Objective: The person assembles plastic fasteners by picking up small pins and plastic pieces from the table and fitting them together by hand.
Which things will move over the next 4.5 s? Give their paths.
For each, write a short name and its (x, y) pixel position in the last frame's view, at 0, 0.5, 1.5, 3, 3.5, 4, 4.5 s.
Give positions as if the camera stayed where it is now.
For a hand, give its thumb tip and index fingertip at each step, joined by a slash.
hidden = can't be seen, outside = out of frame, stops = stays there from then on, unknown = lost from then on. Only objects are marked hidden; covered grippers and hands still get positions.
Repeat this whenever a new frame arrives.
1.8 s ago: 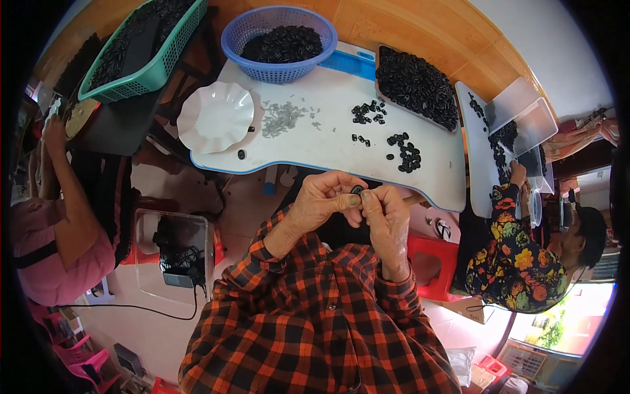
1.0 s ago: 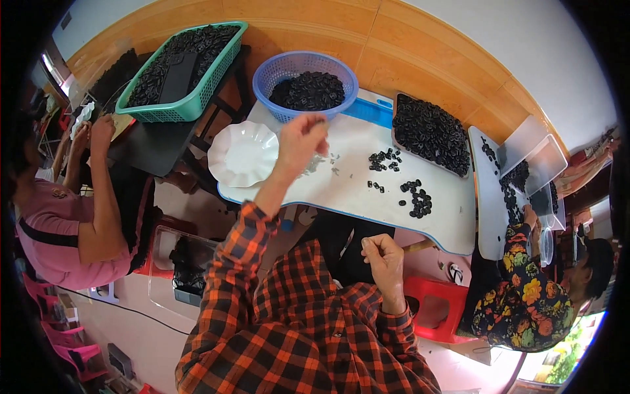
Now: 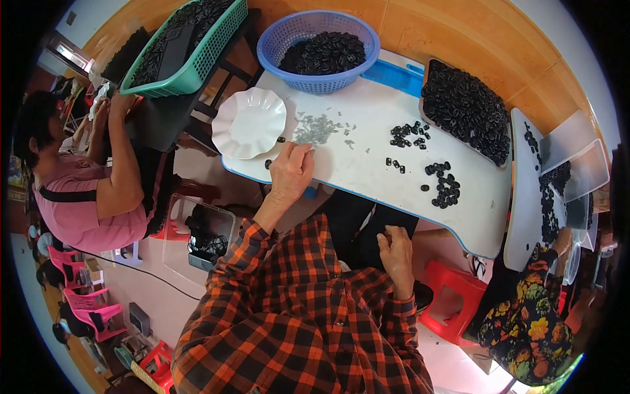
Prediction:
left hand: (309, 154)/(307, 146) (297, 159)/(301, 146) (314, 154)/(314, 151) (375, 212)/(382, 213) (375, 199)/(378, 199) (364, 177)/(371, 184) (368, 173)/(377, 181)
right hand: (382, 235)/(388, 229) (387, 234)/(394, 223) (385, 228)/(390, 214) (384, 219)/(388, 218) (386, 202)/(383, 205) (404, 176)/(408, 172) (404, 178)/(408, 174)

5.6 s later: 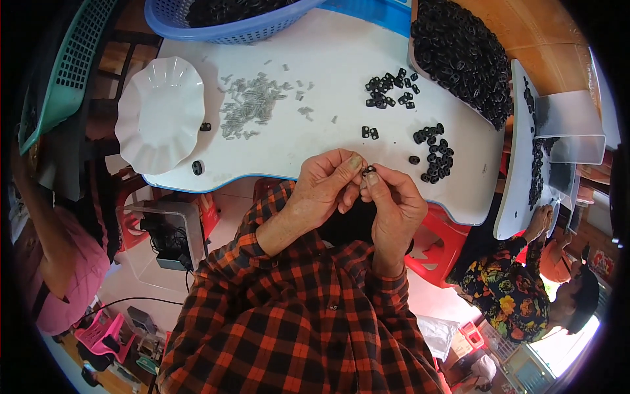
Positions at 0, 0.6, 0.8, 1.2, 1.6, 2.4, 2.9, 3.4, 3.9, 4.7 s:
small black plastic fastener insert: (369, 170) (367, 171) (369, 174) (372, 176) (375, 177) (368, 179) (370, 178) (367, 176) (371, 180) (382, 187)
left hand: (352, 158)/(364, 169) (354, 161)/(362, 174) (355, 165)/(362, 175) (358, 169)/(365, 176) (359, 171)/(366, 171) (359, 170)/(358, 177) (357, 171)/(361, 171) (358, 169)/(358, 174) (360, 171)/(360, 176) (372, 177)/(367, 181)
right hand: (375, 177)/(376, 167) (372, 178)/(375, 171) (371, 181)/(376, 174) (375, 183)/(377, 178) (378, 183)/(380, 178) (370, 184)/(372, 179) (376, 184)/(377, 174) (369, 183)/(372, 178) (376, 188)/(376, 176) (381, 190)/(382, 184)

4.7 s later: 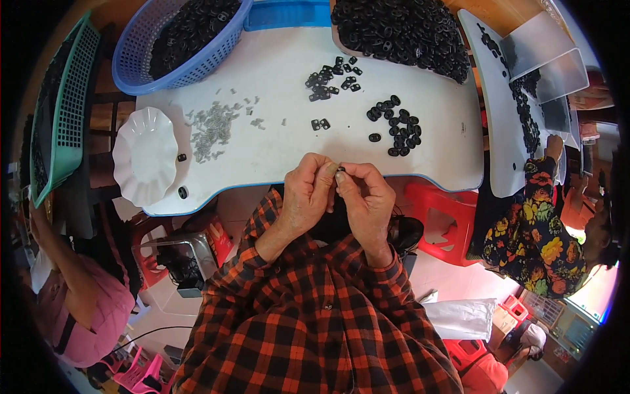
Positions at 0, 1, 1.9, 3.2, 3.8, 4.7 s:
small black plastic fastener insert: (341, 170) hidden (383, 178) (381, 174) (379, 176) (372, 177)
black oval plastic fastener shell: (374, 137) hidden (364, 170) (365, 176) (359, 168) (359, 172)
left hand: (332, 165)/(332, 171) (372, 146)/(369, 138) (361, 180)/(369, 158) (362, 184)/(364, 169) (356, 178)/(362, 156) (358, 182)/(365, 158)

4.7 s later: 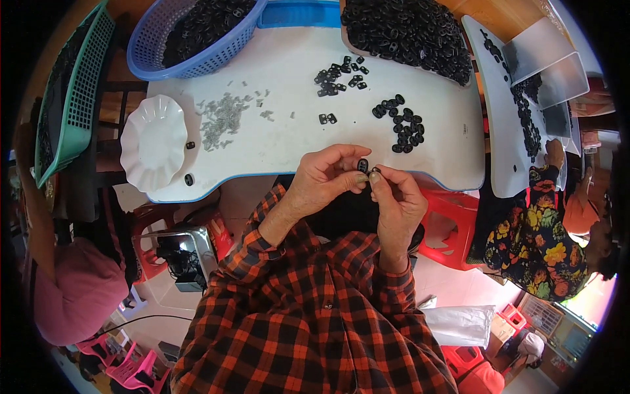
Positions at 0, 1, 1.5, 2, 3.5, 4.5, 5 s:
black oval plastic fastener shell: (362, 165) (362, 169) (361, 171) (362, 173) (361, 180) (360, 192) (358, 185)
left hand: (361, 175)/(368, 152) (359, 178)/(367, 161) (356, 178)/(363, 160) (357, 181)/(364, 165) (358, 192)/(362, 175) (355, 199)/(361, 188) (353, 196)/(360, 178)
right hand: (376, 176)/(379, 170) (372, 173)/(372, 168) (371, 176)/(371, 169) (374, 178)/(369, 176) (373, 182)/(368, 183) (366, 196)/(369, 195) (368, 184)/(364, 184)

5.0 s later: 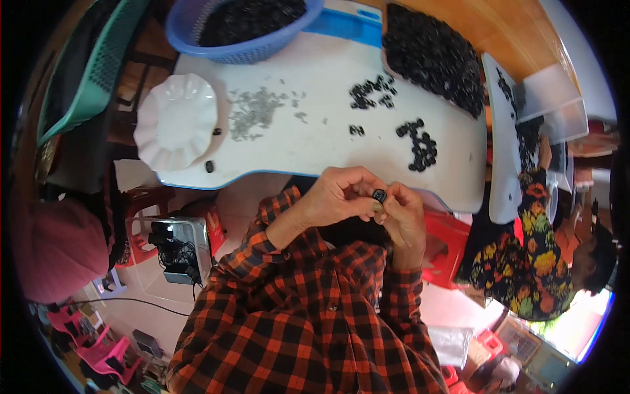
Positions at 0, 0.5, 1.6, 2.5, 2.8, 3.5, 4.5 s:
left hand: (375, 205)/(383, 190) (283, 32)/(273, 22) (256, 141)/(254, 133) (298, 145)/(299, 140) (314, 153)/(313, 149) (316, 147)/(321, 141) (308, 149)/(314, 143)
right hand: (388, 196)/(383, 196) (364, 198)/(360, 199) unknown

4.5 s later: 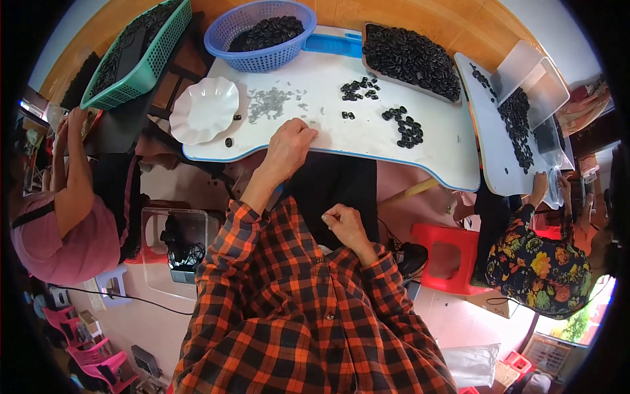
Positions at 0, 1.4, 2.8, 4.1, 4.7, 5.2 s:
small black plastic fastener insert: (351, 115) (351, 115) (351, 115) (350, 121) (348, 140) (335, 150)
left hand: (308, 139)/(313, 135) (330, 169)/(334, 167) (346, 179)/(350, 181) (341, 173)/(346, 177) (326, 156)/(338, 161) (325, 155)/(335, 159)
right hand: (325, 216)/(328, 216) (349, 176)/(350, 170) (392, 115)/(404, 105) (360, 129)/(360, 123) (356, 149)/(357, 143) (345, 160)/(345, 154)

